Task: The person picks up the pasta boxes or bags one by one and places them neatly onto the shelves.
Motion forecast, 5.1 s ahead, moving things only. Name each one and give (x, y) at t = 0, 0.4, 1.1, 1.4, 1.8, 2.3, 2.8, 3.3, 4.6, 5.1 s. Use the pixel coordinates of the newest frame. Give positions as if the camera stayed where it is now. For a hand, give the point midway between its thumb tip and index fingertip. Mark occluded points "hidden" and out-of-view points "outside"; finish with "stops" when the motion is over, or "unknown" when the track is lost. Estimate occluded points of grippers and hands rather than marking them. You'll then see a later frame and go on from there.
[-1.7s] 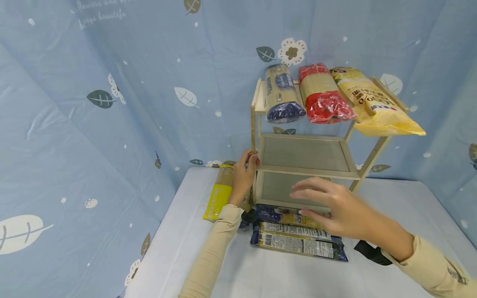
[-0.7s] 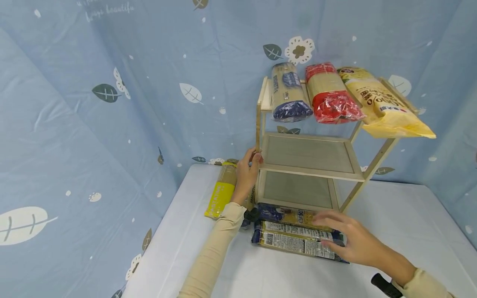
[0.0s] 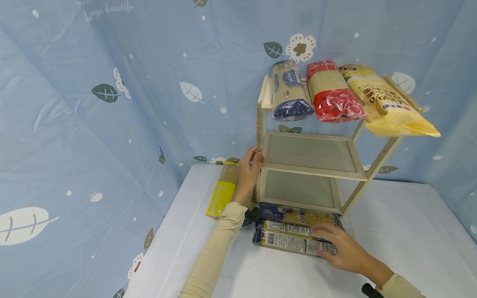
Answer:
navy spaghetti pack with white nutrition label: (300, 240) (300, 240) (300, 247) (301, 247) (297, 248) (292, 248) (296, 251) (315, 239) (353, 190) (355, 160)
right hand: (313, 248) (313, 252) (310, 260) (310, 261) (310, 259) (310, 260) (317, 266) (339, 260) (389, 214) (382, 176)

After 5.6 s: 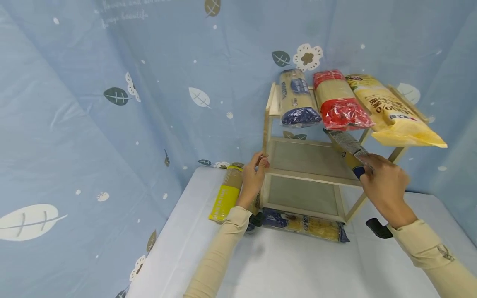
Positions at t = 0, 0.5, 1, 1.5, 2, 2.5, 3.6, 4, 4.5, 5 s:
navy spaghetti pack with white nutrition label: (350, 150) (348, 151) (350, 154) (350, 157) (350, 160) (352, 162) (354, 166) stops
right hand: (367, 164) (360, 172) (355, 174) (346, 173) (342, 175) (347, 187) (325, 226) (317, 233) stops

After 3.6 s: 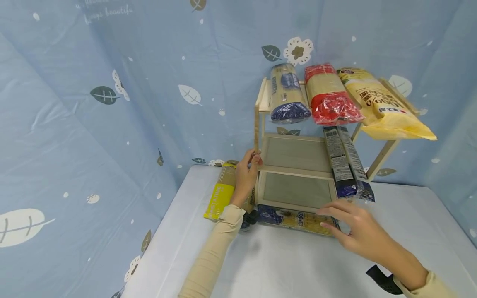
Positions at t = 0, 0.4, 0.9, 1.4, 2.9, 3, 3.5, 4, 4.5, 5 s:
clear spaghetti pack with blue ends: (299, 220) (299, 220) (299, 220) (298, 220) (295, 235) (296, 235) (302, 237) (306, 236) (315, 222) (325, 217)
right hand: (317, 222) (310, 229) (307, 230) (311, 231) (307, 247) (308, 248) (320, 251) (327, 254) (341, 243) (358, 246)

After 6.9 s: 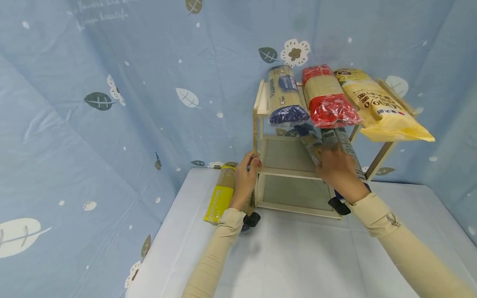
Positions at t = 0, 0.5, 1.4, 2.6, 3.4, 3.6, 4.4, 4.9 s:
clear spaghetti pack with blue ends: (314, 147) (315, 149) (317, 157) stops
spaghetti pack with blue logo: hidden hidden hidden (246, 192) (246, 195) (245, 199) (226, 196) (224, 201)
left hand: (258, 156) (258, 156) (256, 162) (250, 218) (242, 213) (239, 216) (216, 214) (212, 220)
right hand: (320, 158) (314, 162) (326, 171) (383, 150) stops

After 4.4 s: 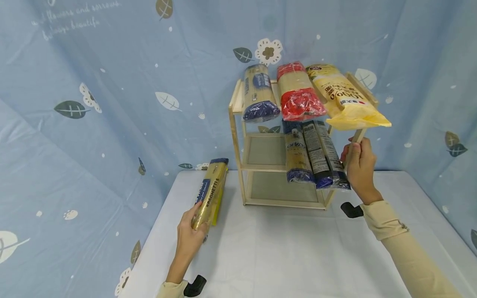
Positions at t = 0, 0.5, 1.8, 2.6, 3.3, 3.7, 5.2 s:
spaghetti pack with blue logo: (210, 195) (207, 201) (234, 207) (251, 170) (258, 155) (262, 148) (263, 150)
left hand: (200, 214) (196, 220) (218, 235) (241, 191) (250, 171) (255, 160) (267, 161)

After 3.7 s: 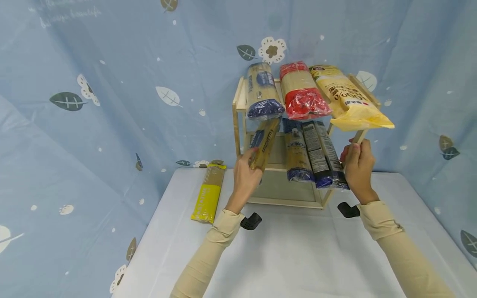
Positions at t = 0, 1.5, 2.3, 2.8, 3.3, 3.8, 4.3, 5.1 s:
left hand: (256, 158) (268, 159) (250, 171) (232, 180) (212, 188) (209, 200) (210, 199) (196, 209)

